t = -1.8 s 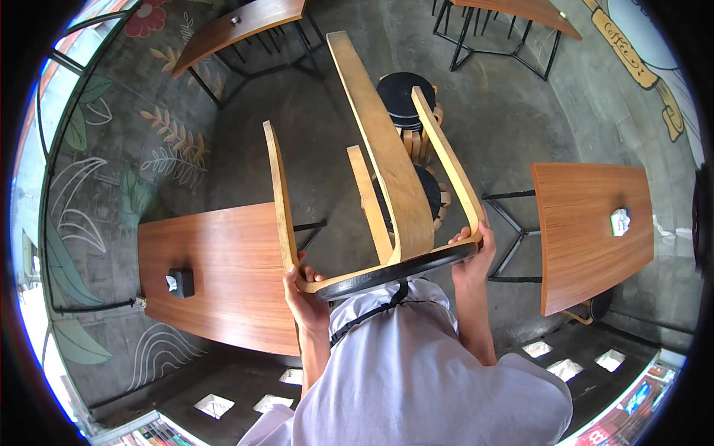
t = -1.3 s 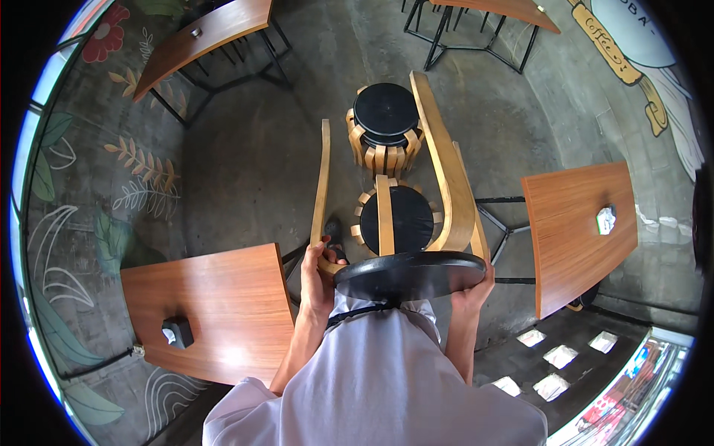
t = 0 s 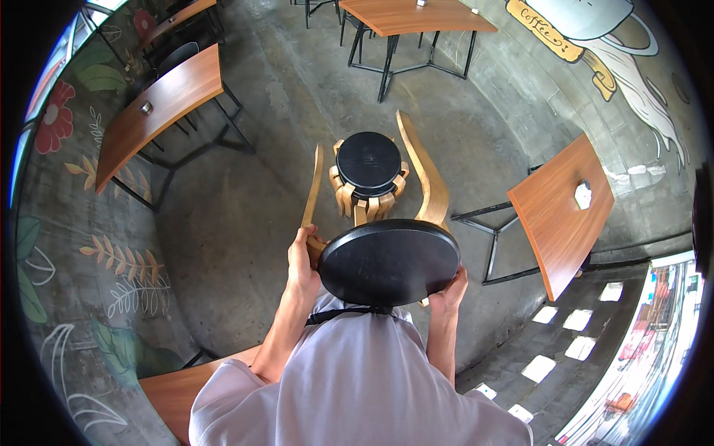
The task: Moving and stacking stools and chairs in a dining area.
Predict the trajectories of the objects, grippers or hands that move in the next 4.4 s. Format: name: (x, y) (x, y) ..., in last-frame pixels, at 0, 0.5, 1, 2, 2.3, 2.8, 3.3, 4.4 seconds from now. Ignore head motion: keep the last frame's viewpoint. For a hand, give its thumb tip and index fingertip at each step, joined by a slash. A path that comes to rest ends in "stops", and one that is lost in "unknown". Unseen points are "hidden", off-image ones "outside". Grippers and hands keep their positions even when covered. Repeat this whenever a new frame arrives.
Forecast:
black round stool with wooden legs: (388, 261) (371, 239) (348, 183) (366, 172) (371, 162) (374, 165) (372, 165) (372, 158)
left hand: (309, 225)/(318, 229) (296, 205)/(303, 210) (300, 157)/(301, 164) (318, 151)/(323, 155) (318, 151)/(327, 153) (321, 159)/(332, 160) (324, 161)/(334, 163) (306, 116)/(310, 120)
right hand: (459, 265)/(450, 254) (445, 250)/(435, 240) (420, 211)/(412, 204) (434, 197)/(428, 191) (434, 168)/(436, 173) (425, 163)/(429, 171) (416, 164)/(423, 170) (313, 131)/(314, 130)

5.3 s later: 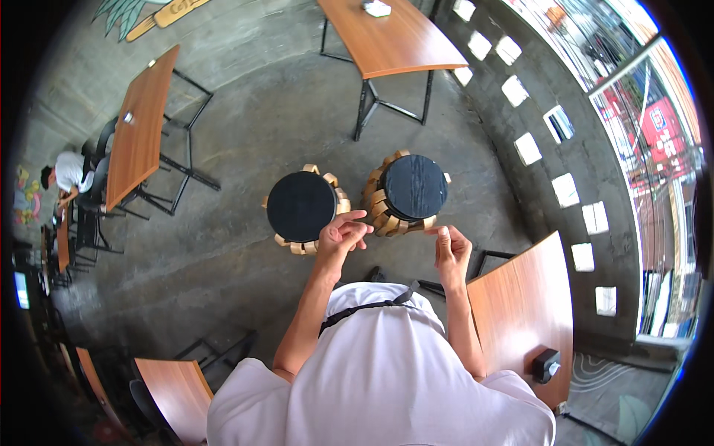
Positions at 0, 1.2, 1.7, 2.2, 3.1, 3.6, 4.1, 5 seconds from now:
left hand: (365, 227)/(365, 215) (383, 133)/(385, 137) (372, 146)/(378, 148) (512, 130)/(506, 128) (472, 79)/(475, 79) (442, 22)/(450, 22) (429, 38)/(432, 35) (432, 11)/(435, 9)
right hand: (441, 226)/(428, 234) (500, 158)/(505, 153) (487, 141)/(480, 160) (547, 129)/(541, 135) (530, 89)/(527, 91) (494, 43)/(493, 41) (467, 16)/(465, 15) (465, 4)/(464, 4)

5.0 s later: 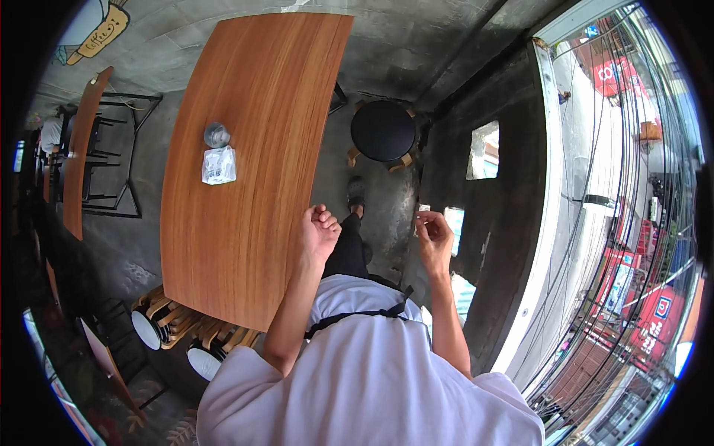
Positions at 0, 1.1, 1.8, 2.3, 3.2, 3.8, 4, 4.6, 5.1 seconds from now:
black round stool with wooden legs: (383, 132) (376, 134) (382, 142) (417, 164) (299, 420) (293, 434) (273, 427) (226, 419) (207, 407)
left hand: (316, 205)/(321, 209) (339, 148)/(338, 151) (349, 138)/(345, 145) (367, 161)/(363, 166) outside outside outside (237, 444)/(238, 442) (222, 434)/(223, 431)
right hand: (419, 221)/(419, 215) (404, 134)/(409, 130) (421, 136)/(413, 144) (476, 146)/(466, 150) (330, 364)/(304, 353) (252, 397)/(248, 391) (238, 385)/(239, 383) (196, 381)/(200, 375) (171, 375)/(175, 361)

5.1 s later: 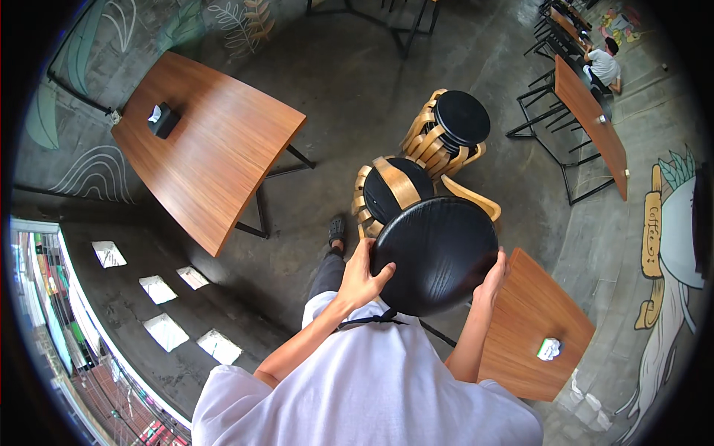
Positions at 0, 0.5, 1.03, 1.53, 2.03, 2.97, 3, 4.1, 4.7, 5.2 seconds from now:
black round stool with wooden legs: (434, 255) (423, 207) (423, 203) (423, 202) (422, 196) (444, 214) (445, 214) (345, 126) (364, 59) (409, 17)
left hand: (392, 264)/(376, 245) (383, 212)/(364, 196) (381, 203)/(366, 195) (382, 199)/(364, 193) (386, 173)/(373, 168) (416, 182)/(402, 176) (418, 182)/(404, 177) (285, 106)/(281, 103) (316, 47)/(313, 50) outside/(372, 5)
right hand: (502, 247)/(497, 248) (486, 193)/(476, 204) (481, 186)/(476, 201) (482, 183)/(476, 199) (475, 190)/(471, 200) (490, 220)/(484, 225) (493, 221)/(487, 225) (441, 133)/(435, 139) (436, 63)/(430, 69) (463, 33)/(458, 37)

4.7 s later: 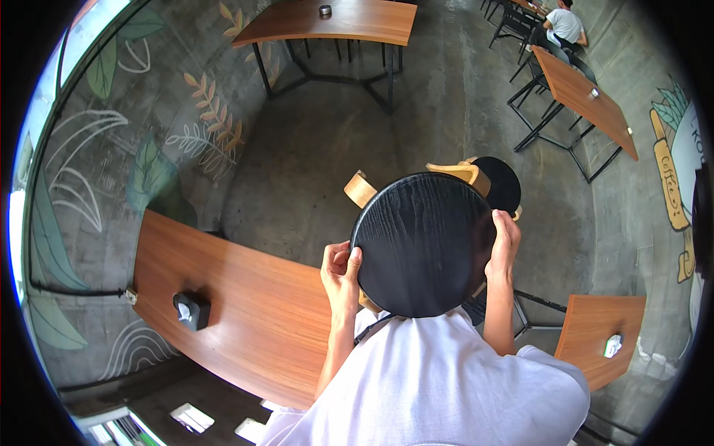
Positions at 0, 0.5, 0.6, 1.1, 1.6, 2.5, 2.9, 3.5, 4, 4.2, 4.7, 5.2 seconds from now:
black round stool with wooden legs: (423, 244) (439, 128) (441, 118) (447, 72) (457, 56) (466, 109) (463, 127) (472, 131) stops
left hand: (359, 248)/(353, 245) (380, 121)/(381, 125) (385, 109)/(384, 112) (410, 53)/(407, 58) (439, 36)/(436, 41) (453, 90)/(449, 91) (460, 111)/(456, 111) (469, 114)/(469, 117) (474, 88)/(471, 90) (490, 84)/(488, 85) (514, 82)/(513, 81) (520, 60)/(516, 61)
right hand: (497, 211)/(491, 219) (499, 130)/(495, 139) (499, 128)/(496, 135) (492, 100)/(487, 105) (490, 95)/(487, 100) (482, 132)/(479, 136) (471, 151)/(467, 157) (469, 153)/(470, 160) (473, 111)/(474, 111) (500, 99)/(499, 100) (527, 90)/(527, 91) (519, 64)/(521, 67)

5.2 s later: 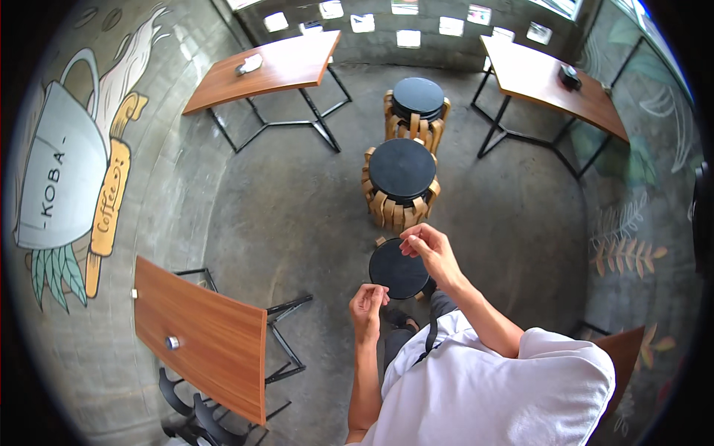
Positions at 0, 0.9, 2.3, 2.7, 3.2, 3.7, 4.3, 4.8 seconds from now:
left hand: (379, 287)/(385, 289) (466, 362)/(466, 365) outside outside outside outside outside outside
right hand: (410, 237)/(403, 238) (515, 414)/(514, 409) outside outside outside outside outside outside

